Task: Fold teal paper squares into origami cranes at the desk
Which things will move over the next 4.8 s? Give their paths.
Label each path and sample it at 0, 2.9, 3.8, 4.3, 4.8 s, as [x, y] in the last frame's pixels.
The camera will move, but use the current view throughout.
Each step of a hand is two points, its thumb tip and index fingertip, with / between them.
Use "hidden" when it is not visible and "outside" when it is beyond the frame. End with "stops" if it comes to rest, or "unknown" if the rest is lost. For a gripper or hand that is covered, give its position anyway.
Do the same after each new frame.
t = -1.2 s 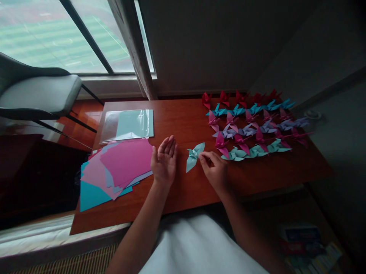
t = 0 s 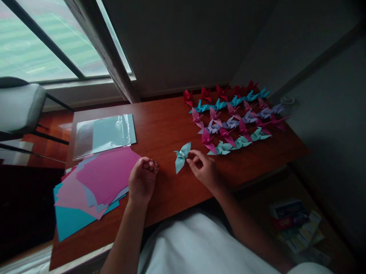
pale teal origami crane: [182, 156] [277, 132] [278, 130] stops
left hand: [144, 160]/[147, 161] [147, 159]/[149, 159] [147, 159]/[149, 159] [148, 159]/[150, 160] [155, 160]/[158, 161]
right hand: [189, 160]/[188, 155] [278, 134]/[283, 132] unknown

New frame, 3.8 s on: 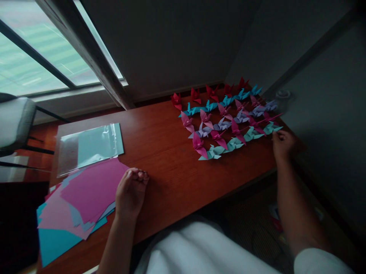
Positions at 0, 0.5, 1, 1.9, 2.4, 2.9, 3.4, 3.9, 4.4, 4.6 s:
pale teal paper square: [100, 144] [100, 144] [100, 144] [97, 142] [97, 141] [98, 142] [98, 142] [99, 141] [103, 137] [126, 134]
left hand: [133, 172]/[136, 171] [135, 172]/[138, 172] [142, 172]/[146, 172] [126, 151]/[125, 145] [116, 152]/[119, 154] [115, 151]/[116, 153] [116, 153]/[118, 153] [119, 148]/[119, 151] [123, 141]/[123, 143] [143, 149]/[145, 147]

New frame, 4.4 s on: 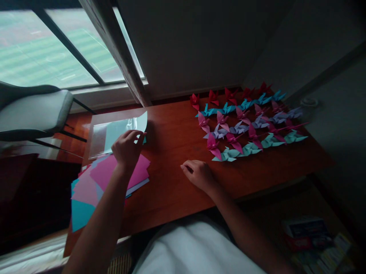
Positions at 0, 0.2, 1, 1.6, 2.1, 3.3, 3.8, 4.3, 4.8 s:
pale teal paper square: [129, 128] [149, 127] [168, 173] [178, 177] [180, 177] [168, 176] [168, 179] [175, 178] [175, 177]
left hand: [145, 134]/[144, 135] [161, 142]/[163, 141] [173, 189]/[177, 186] [161, 191]/[169, 189] [158, 187]/[153, 173] [159, 173]/[169, 168] [157, 180]/[166, 173] [162, 195]/[172, 184] [169, 193]/[173, 184]
right hand: [182, 167]/[184, 171] [182, 166]/[183, 170] [183, 186]/[178, 185] [184, 198]/[179, 195] [195, 177]/[195, 169] [199, 178]/[190, 175] [193, 184]/[185, 186] [198, 185]/[192, 183] [199, 180]/[194, 179]

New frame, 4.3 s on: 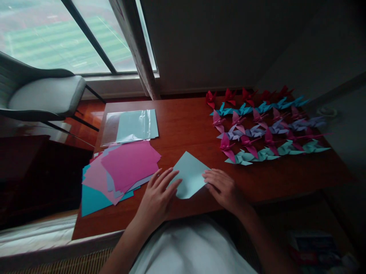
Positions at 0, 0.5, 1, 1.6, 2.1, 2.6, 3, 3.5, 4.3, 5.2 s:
pale teal paper square: [188, 174] [189, 174] [190, 173] [189, 172] [191, 173] [193, 174] [193, 173] [191, 175] [194, 188] [195, 191]
left hand: [171, 190]/[182, 180] [179, 189]/[183, 180] [180, 182]/[182, 180] [183, 184]/[186, 183] [187, 168]/[181, 156] [188, 168]/[184, 155] [187, 168]/[184, 154] [184, 168]/[181, 152] [191, 180]/[194, 181] [191, 182]/[192, 187]
right hand: [208, 184]/[203, 182] [209, 180]/[205, 177] [207, 178]/[203, 173] [196, 176]/[196, 172] [200, 183]/[198, 184] [200, 184]/[197, 185] [199, 184]/[197, 185] [198, 184]/[196, 186] [199, 178]/[197, 180] [199, 180]/[197, 180]

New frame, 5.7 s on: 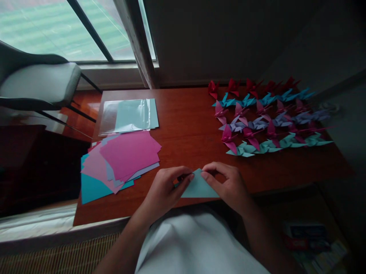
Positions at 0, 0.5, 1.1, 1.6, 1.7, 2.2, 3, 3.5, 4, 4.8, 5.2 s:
pale teal paper square: [198, 186] [198, 187] [199, 187] [199, 187] [199, 187] [199, 187] [199, 188] [199, 188] [200, 188] [206, 177] [206, 177]
left hand: [193, 176]/[194, 181] [193, 177]/[195, 181] [194, 177]/[195, 181] [194, 177]/[195, 181] [194, 177]/[195, 181] [193, 177]/[195, 180] [192, 178]/[195, 181] [191, 177]/[194, 180] [190, 178]/[192, 182] [184, 178]/[182, 180] [183, 179]/[183, 178]
right hand: [202, 173]/[202, 176] [203, 172]/[202, 176] [203, 172]/[202, 175] [203, 172]/[202, 175] [203, 172]/[203, 175] [203, 173]/[203, 175] [203, 172]/[202, 176] [203, 174]/[201, 176] [202, 173]/[201, 176] [213, 164]/[213, 165] [212, 164]/[211, 166]

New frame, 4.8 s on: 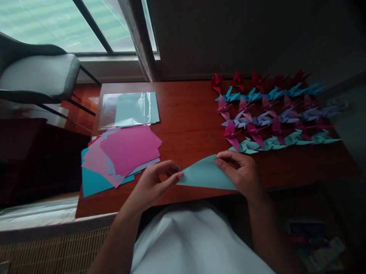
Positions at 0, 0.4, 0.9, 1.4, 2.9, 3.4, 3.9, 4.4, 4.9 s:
pale teal paper square: [208, 174] [207, 174] [205, 176] [197, 167] [189, 157] [189, 155] [194, 161] stops
left hand: [185, 173]/[183, 176] [184, 175]/[184, 174] [190, 174]/[189, 177] [187, 170]/[189, 160] [200, 178]/[200, 161] [198, 178]/[200, 161] [192, 164]/[198, 161] [191, 159]/[194, 159] [188, 168]/[195, 158]
right hand: [215, 160]/[215, 161] [214, 160]/[213, 162] [210, 162]/[209, 164] [200, 156]/[199, 157] [196, 148]/[194, 151] [197, 149]/[195, 149] [198, 156]/[197, 158] [197, 157]/[196, 159] [197, 162]/[194, 160]

